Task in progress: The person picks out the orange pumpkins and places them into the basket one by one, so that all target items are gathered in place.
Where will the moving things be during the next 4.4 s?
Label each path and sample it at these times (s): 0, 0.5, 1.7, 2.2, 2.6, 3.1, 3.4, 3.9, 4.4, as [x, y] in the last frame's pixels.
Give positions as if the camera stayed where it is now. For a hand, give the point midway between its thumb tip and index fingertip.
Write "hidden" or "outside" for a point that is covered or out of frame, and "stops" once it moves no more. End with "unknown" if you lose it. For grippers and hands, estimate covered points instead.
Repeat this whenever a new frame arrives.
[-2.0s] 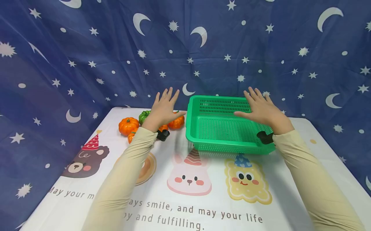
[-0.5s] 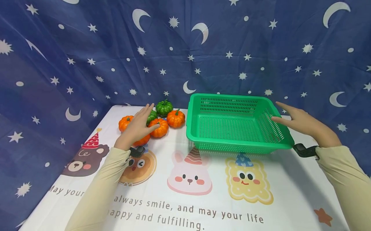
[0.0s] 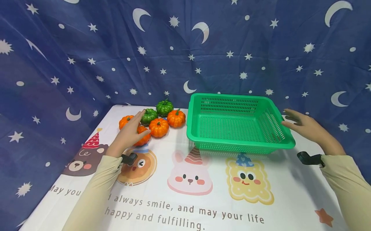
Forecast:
left hand: [147, 121] [144, 125] [139, 129] [137, 132] [137, 132] unknown
right hand: [282, 115] [284, 120] [282, 124] unknown

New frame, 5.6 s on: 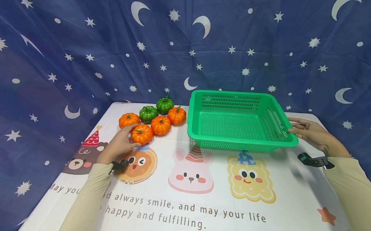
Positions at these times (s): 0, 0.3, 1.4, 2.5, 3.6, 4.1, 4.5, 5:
orange pumpkin: [142, 135] [142, 134] [142, 130] [151, 113] [165, 93] [182, 88] [201, 88] [221, 94]
left hand: [139, 134] [139, 134] [139, 130] [148, 113] [164, 94] [181, 88] [200, 88] [220, 94]

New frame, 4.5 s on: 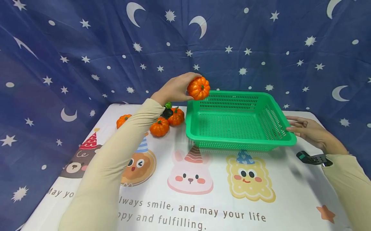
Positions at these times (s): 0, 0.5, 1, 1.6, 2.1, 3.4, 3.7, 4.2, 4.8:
orange pumpkin: [199, 89] [218, 94] [230, 99] [244, 106] [252, 111] [259, 125] [260, 127] [261, 131] [260, 132]
left hand: [197, 89] [217, 94] [229, 100] [242, 106] [251, 111] [257, 125] [258, 127] [260, 131] [258, 133]

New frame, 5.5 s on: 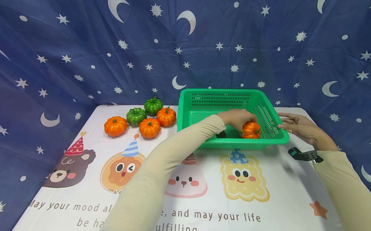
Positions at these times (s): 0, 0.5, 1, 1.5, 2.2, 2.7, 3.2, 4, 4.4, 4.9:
left hand: [248, 130] [250, 131] [250, 131] [248, 131] [243, 129] [241, 128] [241, 123] [237, 111] [229, 105] [219, 101]

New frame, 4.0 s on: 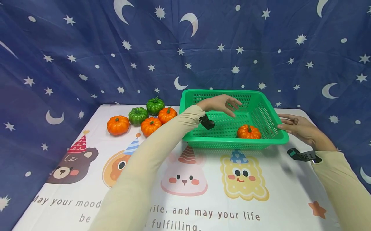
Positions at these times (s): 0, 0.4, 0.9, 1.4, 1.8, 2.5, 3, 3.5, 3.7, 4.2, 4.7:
left hand: [238, 111] [229, 105] [220, 101] [206, 99] [193, 97] [172, 99] [160, 99] [152, 105] [148, 106] [146, 113] [148, 118]

